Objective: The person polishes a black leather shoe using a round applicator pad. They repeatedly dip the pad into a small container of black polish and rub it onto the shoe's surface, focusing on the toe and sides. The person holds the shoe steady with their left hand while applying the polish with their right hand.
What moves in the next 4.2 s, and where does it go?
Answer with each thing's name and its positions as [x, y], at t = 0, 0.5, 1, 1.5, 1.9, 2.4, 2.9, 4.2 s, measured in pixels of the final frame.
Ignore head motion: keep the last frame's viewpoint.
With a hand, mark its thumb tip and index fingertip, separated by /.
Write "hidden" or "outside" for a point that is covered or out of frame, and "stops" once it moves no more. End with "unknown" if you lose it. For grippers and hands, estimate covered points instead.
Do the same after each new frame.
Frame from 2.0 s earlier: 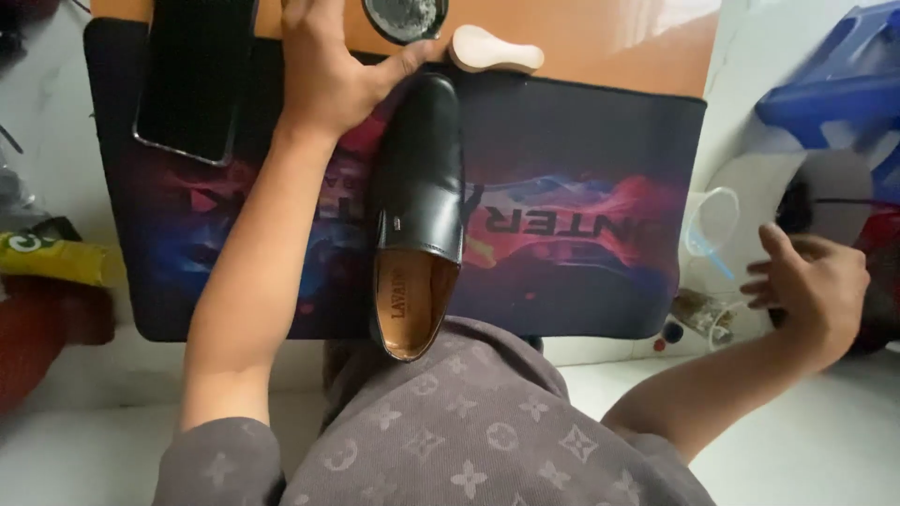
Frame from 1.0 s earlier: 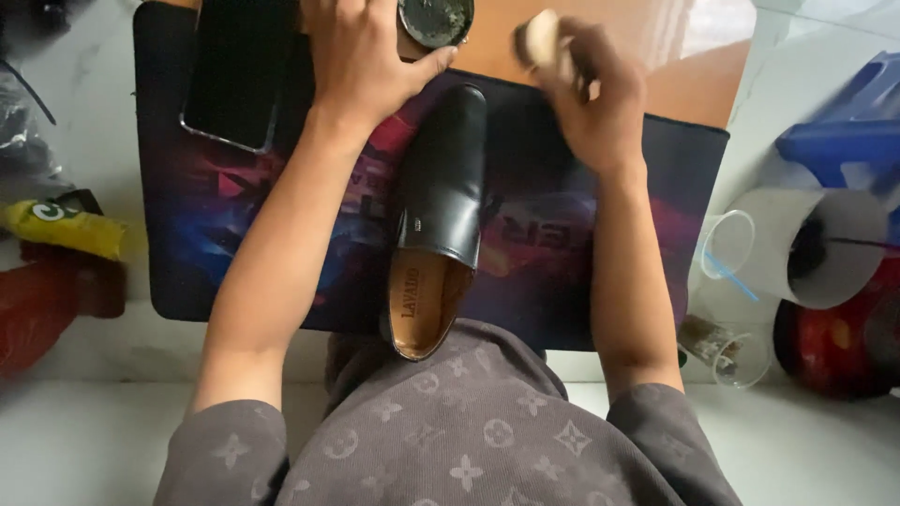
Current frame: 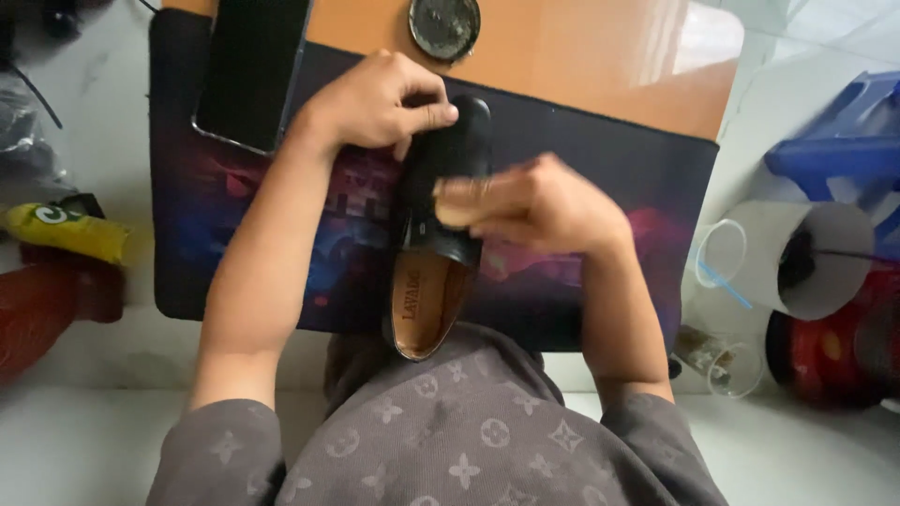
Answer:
black leather shoe: [442, 222] [429, 213] [442, 230] [441, 241] [433, 237] stops
wooden polish brush: [471, 204] [459, 171] [503, 102] [511, 130] [472, 181] [499, 147] [479, 190] [479, 191]
left hand: [447, 117]/[434, 127] [450, 74]/[445, 90] [449, 89]/[452, 110] [456, 91]/[445, 127] [444, 102]/[445, 108] [428, 117]/[438, 103] stops
right hand: [491, 214]/[461, 188] [475, 184]/[463, 165] [503, 138]/[491, 96] [501, 168]/[496, 157] [489, 189]/[464, 169] [511, 178]/[502, 128] [504, 207]/[486, 144] [511, 217]/[479, 150]

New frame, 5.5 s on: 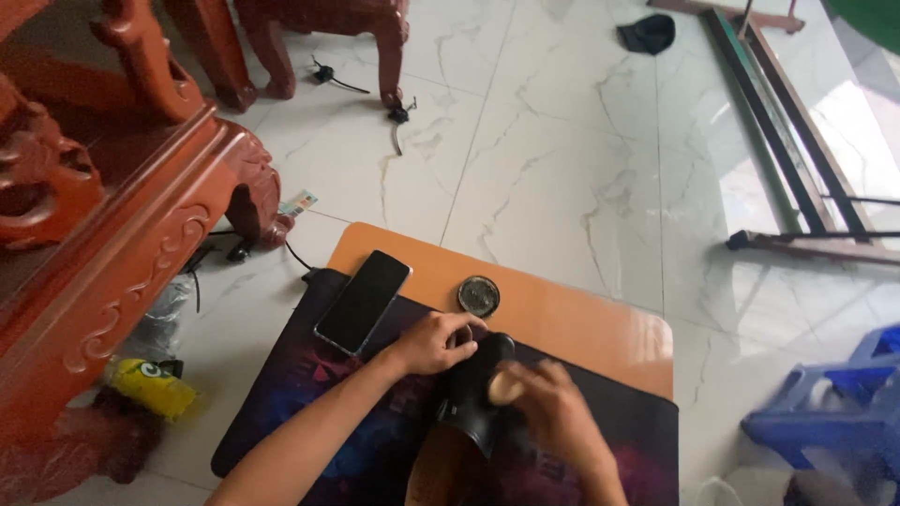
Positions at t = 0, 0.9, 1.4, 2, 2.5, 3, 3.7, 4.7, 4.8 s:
black leather shoe: [463, 419] [463, 423] [462, 425] [460, 425] [483, 434] [479, 441] stops
wooden polish brush: [509, 388] [534, 368] [502, 387] [501, 394] [513, 379] [539, 368] [523, 370] [501, 406] [506, 387]
left hand: [470, 351]/[483, 332] [467, 348]/[474, 336] [467, 348]/[474, 337] [469, 349]/[475, 338] [483, 365]/[471, 366] [484, 373]/[491, 363] [497, 365]/[519, 341] [495, 355]/[520, 338] [498, 354]/[523, 337]
right hand: [526, 406]/[504, 370] [537, 388]/[531, 349] [517, 400]/[500, 362] [505, 395]/[513, 352] [514, 381]/[536, 337] [534, 377]/[549, 334] [520, 377]/[521, 399] [509, 401]/[520, 418] [523, 382]/[522, 398]

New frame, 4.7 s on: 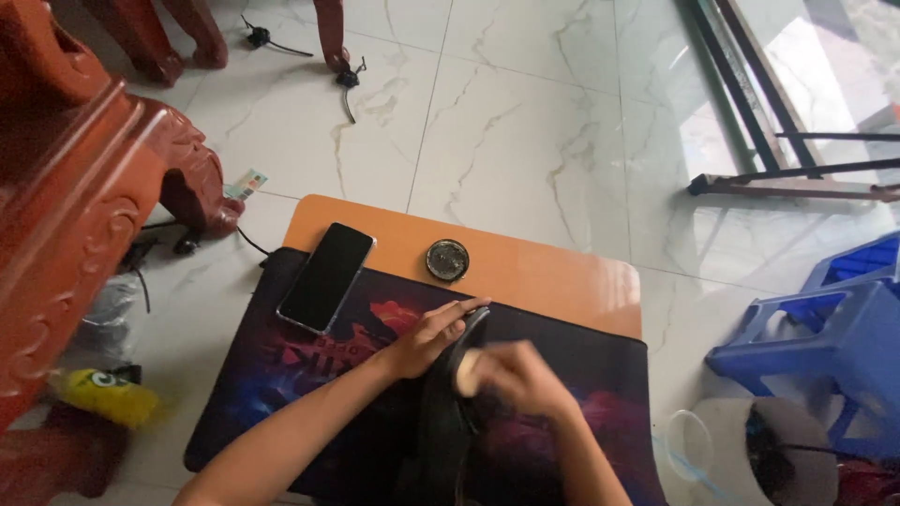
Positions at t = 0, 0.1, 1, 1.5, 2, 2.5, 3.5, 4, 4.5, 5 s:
wooden polish brush: [475, 371] [480, 351] [497, 328] [501, 327] [481, 388] [494, 344] [481, 369] [510, 315] [491, 334] [511, 308]
right hand: [483, 365]/[496, 381] [497, 344]/[497, 360] [504, 331]/[513, 360] [503, 336]/[502, 354] [483, 369]/[495, 381] [502, 341]/[503, 356] [482, 357]/[495, 362] [518, 312]/[516, 340] [504, 318]/[504, 346] [524, 302]/[508, 334]

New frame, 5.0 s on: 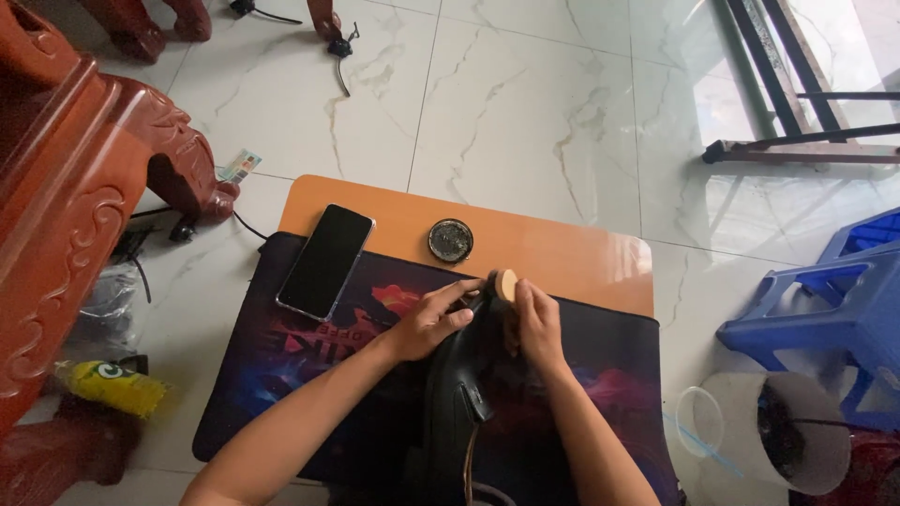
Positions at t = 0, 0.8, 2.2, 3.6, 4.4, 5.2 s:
wooden polish brush: [510, 290] [505, 298] [526, 283] [492, 310] [501, 299] [491, 323]
right hand: [523, 283]/[508, 316] [517, 284]/[511, 316] [535, 274]/[530, 315] [510, 294]/[509, 325] [514, 291]/[512, 322] [506, 301]/[506, 318]

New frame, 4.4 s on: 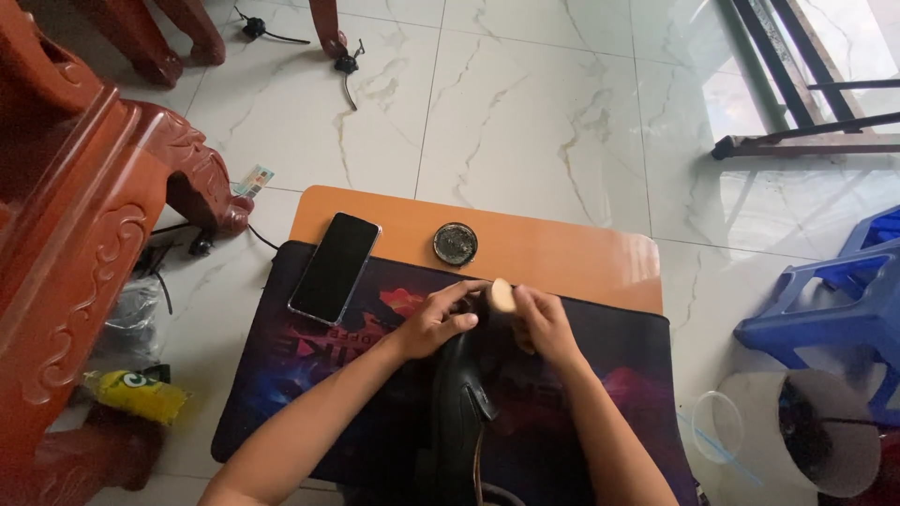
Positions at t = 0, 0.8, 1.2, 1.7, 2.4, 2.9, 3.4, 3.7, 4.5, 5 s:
wooden polish brush: [506, 299] [498, 324] [503, 301] [472, 366] [485, 331] [455, 383] [478, 336] [482, 331] [480, 338] [463, 362]
left hand: [479, 321]/[495, 287] [478, 319]/[496, 288] [473, 311]/[495, 285] stops
right hand: [519, 291]/[519, 321] [512, 301]/[512, 318] [514, 304]/[513, 325] [485, 338]/[495, 361] [497, 319]/[504, 350] [473, 340]/[487, 373] [491, 328]/[498, 354] [497, 318]/[504, 347] [498, 317]/[501, 345] [486, 322]/[485, 347]

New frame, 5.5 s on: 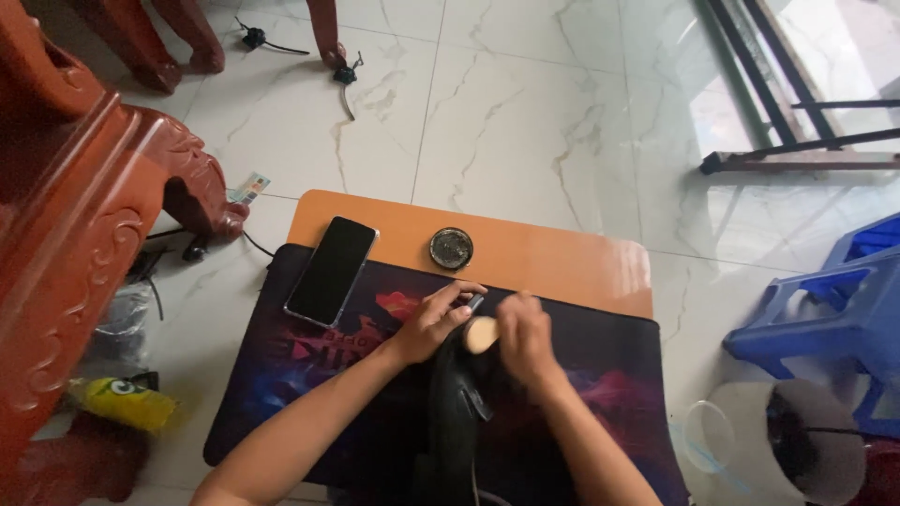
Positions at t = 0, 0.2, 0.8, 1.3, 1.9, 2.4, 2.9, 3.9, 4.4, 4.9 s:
wooden polish brush: [484, 335] [488, 330] [475, 348] [486, 330] [493, 317] [474, 350] [489, 325] [484, 337] stops

